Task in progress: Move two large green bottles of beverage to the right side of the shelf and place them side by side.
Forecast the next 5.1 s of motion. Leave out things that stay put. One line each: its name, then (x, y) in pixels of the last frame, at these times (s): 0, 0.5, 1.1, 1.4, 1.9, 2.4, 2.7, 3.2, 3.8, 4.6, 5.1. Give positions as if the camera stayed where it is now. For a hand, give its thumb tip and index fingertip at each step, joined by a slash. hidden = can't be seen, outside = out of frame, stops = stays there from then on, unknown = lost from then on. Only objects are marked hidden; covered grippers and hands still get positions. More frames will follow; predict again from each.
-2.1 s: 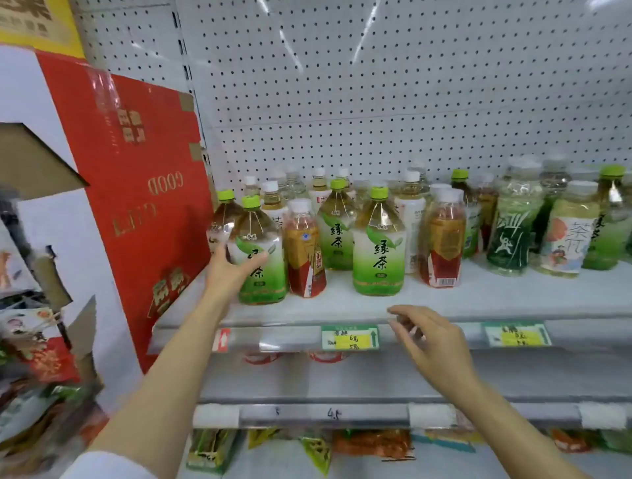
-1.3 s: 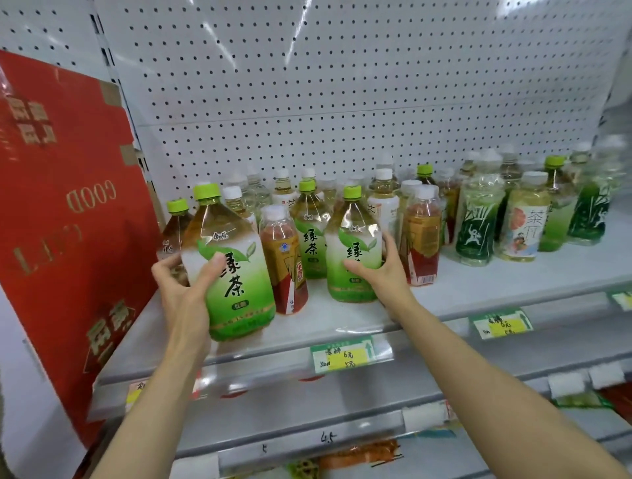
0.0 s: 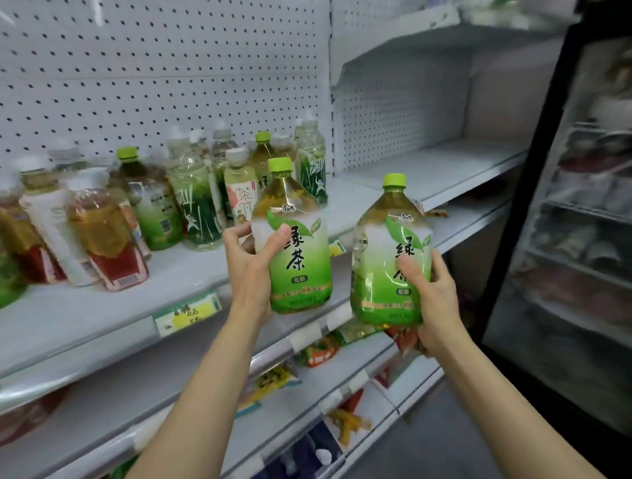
large green tea bottle: (291, 240) (343, 208) (368, 169) (368, 166) (354, 164) (339, 162) (345, 159) stops
large green tea bottle: (392, 255) (433, 221) (452, 179) (437, 157) (396, 152) (372, 155) (373, 154) (377, 143) stops
large green tea bottle: (262, 163) (262, 163) (262, 163) (262, 163) (262, 163) (262, 163) (262, 163) (262, 163) (262, 163) (293, 183) (299, 182)
large green tea bottle: (146, 201) (146, 201) (146, 201) (146, 201) (146, 201) (146, 201) (146, 201) (146, 201) (146, 201) (146, 201) (141, 174)
left hand: (287, 230)/(258, 227) (347, 195)/(318, 196) (375, 162)/(354, 162) (381, 153)/(349, 155) (374, 166)/(332, 150) (351, 169)/(319, 156) (352, 172)/(326, 156) (310, 184)/(299, 169) (264, 204)/(244, 166) (263, 196)/(246, 163) (169, 151)/(146, 139)
right hand: (398, 260)/(401, 245) (440, 222)/(441, 216) (461, 180)/(448, 183) (445, 158)/(436, 161) (397, 158)/(399, 151) (372, 162)/(371, 154) (374, 162)/(374, 154) (350, 171)/(349, 152) (268, 189)/(284, 147) (286, 191)/(296, 148) (293, 191)/(301, 149)

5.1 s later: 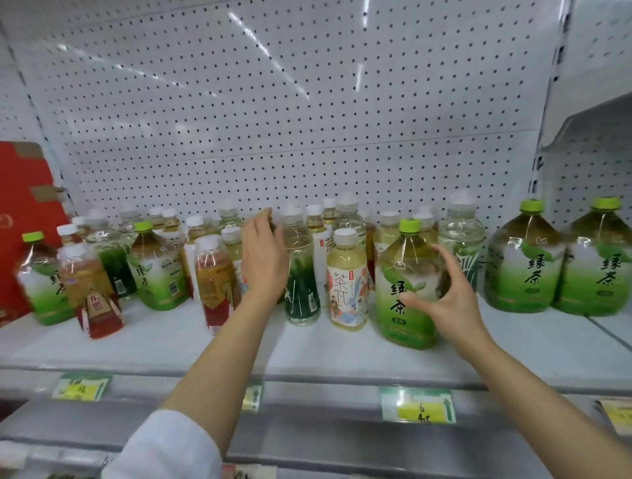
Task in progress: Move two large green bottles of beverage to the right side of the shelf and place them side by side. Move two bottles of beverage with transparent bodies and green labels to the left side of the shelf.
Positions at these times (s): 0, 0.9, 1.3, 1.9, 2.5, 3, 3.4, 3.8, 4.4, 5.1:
large green tea bottle: (409, 287) (421, 299) (484, 292) outside outside (616, 280) outside outside outside hidden
large green tea bottle: (263, 236) (254, 192) (278, 144) (489, 276) (530, 293) (552, 279) (554, 280) (555, 277) (555, 277) hidden
clear bottle with dark green label: (299, 267) (299, 267) (299, 267) (299, 267) (299, 267) (299, 267) (299, 267) (299, 267) (294, 269) (266, 365)
clear bottle with dark green label: (462, 247) (462, 247) (462, 247) (462, 247) (462, 247) (462, 247) (462, 247) (462, 247) (462, 256) (431, 315)
left hand: (277, 225)/(266, 211) (240, 133)/(238, 136) (274, 46)/(263, 60) (510, 196)/(469, 200) (570, 320)/(508, 245) (599, 303)/(521, 237) (564, 313)/(521, 242) (343, 285)/(302, 276) (309, 270)/(289, 269) (298, 358)/(245, 364)
right hand: (397, 296)/(428, 242) (421, 299)/(445, 250) (485, 290)/(511, 239) outside outside outside outside (508, 308)/(510, 279) (437, 275)/(487, 234) (421, 316)/(456, 257)

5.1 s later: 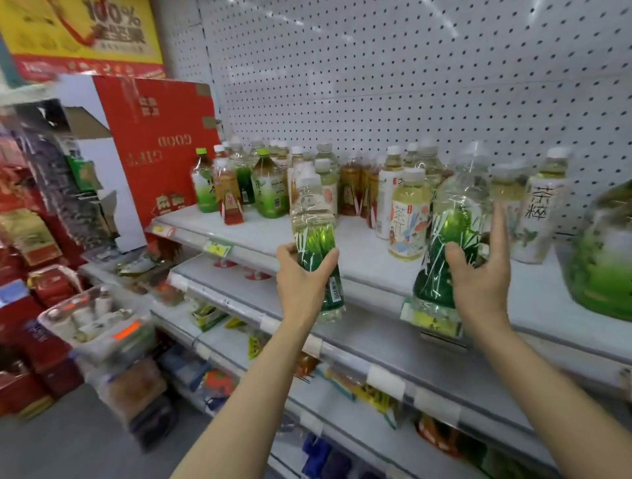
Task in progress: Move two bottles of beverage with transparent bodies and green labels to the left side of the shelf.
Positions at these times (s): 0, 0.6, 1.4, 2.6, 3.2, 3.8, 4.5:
large green tea bottle: (204, 182) (204, 182) (204, 182) (204, 182) (204, 182) (207, 181) (147, 161)
clear bottle with dark green label: (316, 247) (179, 280) (142, 236) (191, 182) (184, 148) stops
clear bottle with dark green label: (454, 242) (254, 282) (191, 225) (190, 182) (172, 179) stops
left hand: (337, 247)/(304, 247) (203, 285)/(170, 286) (162, 237)/(136, 238) (206, 191)/(193, 181) (200, 174)/(193, 162) (210, 188)/(203, 165) (150, 163)/(135, 145)
right hand: (448, 244)/(499, 198) (255, 288)/(285, 245) (193, 233)/(214, 201) (203, 195)/(222, 168) (192, 197)/(205, 169) (192, 194)/(203, 173) (185, 191)/(203, 173)

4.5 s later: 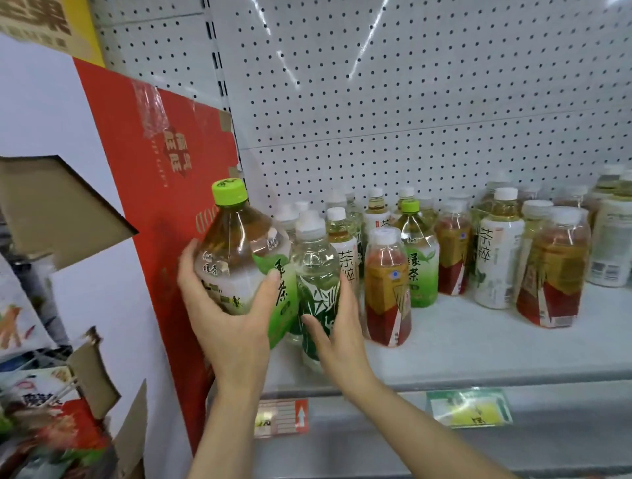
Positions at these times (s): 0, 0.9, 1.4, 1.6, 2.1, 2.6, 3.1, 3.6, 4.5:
large green tea bottle: (247, 272) (306, 333) (320, 346) (336, 351) (390, 345) (567, 388) outside outside outside
large green tea bottle: (418, 254) (418, 254) (407, 257) (411, 260) (490, 295) outside outside outside outside
clear bottle with dark green label: (317, 289) (321, 270) (321, 270) (321, 270) (321, 270) (321, 270) hidden hidden hidden
left hand: (275, 272)/(201, 239) (303, 332)/(276, 296) (312, 342)/(287, 310) (329, 349)/(298, 309) (396, 339)/(350, 302) (581, 384)/(529, 339) outside outside outside
right hand: (302, 309)/(337, 263) (415, 287)/(429, 254) (389, 266)/(430, 244) (395, 268)/(430, 251) (491, 288)/(517, 264) outside unknown

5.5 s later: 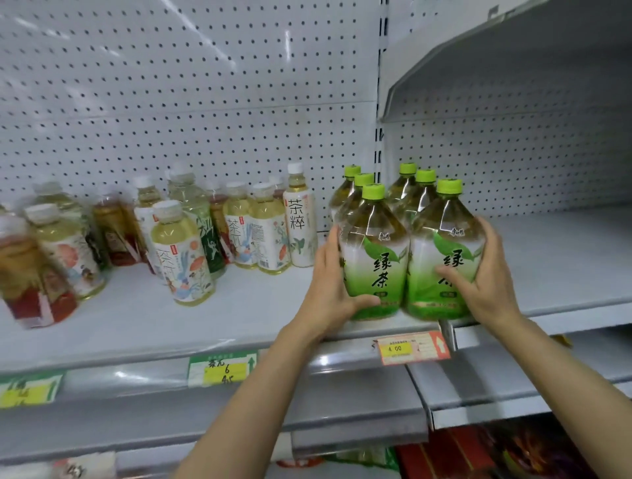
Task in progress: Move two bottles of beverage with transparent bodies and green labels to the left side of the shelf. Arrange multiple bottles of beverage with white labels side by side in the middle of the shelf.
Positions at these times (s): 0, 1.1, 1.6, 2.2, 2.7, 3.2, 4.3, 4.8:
yellow tea bottle with illustrated label: (181, 254) (185, 257) (190, 262) (224, 244) (228, 244) stops
white-label tea bottle: (299, 215) (299, 215) (299, 215) (299, 215) (297, 217) (282, 232) (138, 290) outside
white-label tea bottle: (148, 225) (148, 225) (148, 225) (148, 225) (148, 225) (148, 225) (55, 273) outside
left hand: (381, 301)/(333, 225) (207, 256)/(177, 249) (213, 273)/(186, 247) (249, 257)/(216, 237) (249, 265)/(221, 240) (212, 236)/(195, 228) (70, 247)/(63, 249) outside
right hand: (435, 264)/(473, 216) (268, 250)/(272, 217) (256, 194)/(261, 176) (260, 182)/(268, 168) (283, 219)/(311, 202) (273, 219)/(299, 203) (136, 271)/(167, 249) outside/(18, 291)

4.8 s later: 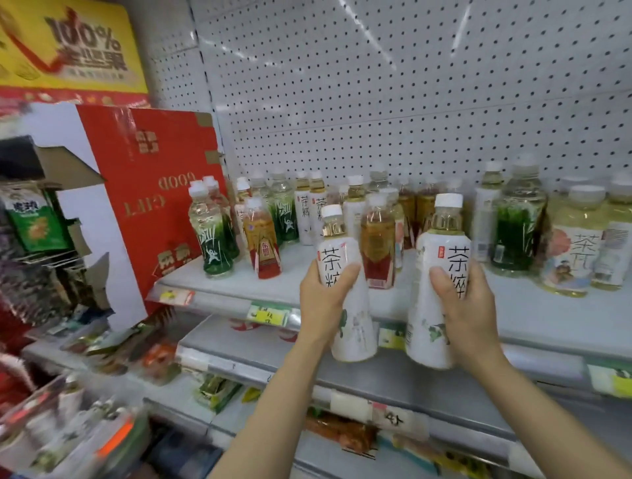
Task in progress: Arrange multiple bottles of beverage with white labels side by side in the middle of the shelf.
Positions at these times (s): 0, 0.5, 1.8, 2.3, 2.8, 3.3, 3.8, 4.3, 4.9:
white-label tea bottle: (438, 283) (320, 240) hidden (301, 213) stops
white-label tea bottle: (344, 284) (252, 266) (255, 216) (290, 231) (280, 220) stops
amber bottle with gold and red label: (261, 238) (261, 238) (261, 238) (263, 240) (251, 246) (251, 247) (252, 249) (309, 247) (348, 267)
amber bottle with gold and red label: hidden hidden (319, 216) (319, 216) (319, 216) (333, 221) (289, 225) (369, 243) (424, 238)
left hand: (353, 264)/(345, 262) (262, 249)/(258, 246) (266, 211)/(264, 199) (274, 237)/(248, 211) (261, 243)/(241, 221) (263, 243)/(241, 219) (262, 243)/(244, 221) (315, 237)/(304, 218) (357, 255)/(344, 238)
right hand: (433, 272)/(441, 255) (306, 231)/(331, 211) (245, 249)/(261, 212) (275, 255)/(300, 232) (272, 245)/(295, 230) (333, 203)/(348, 180) (296, 225)/(305, 184) (372, 238)/(404, 189) (410, 228)/(447, 184)

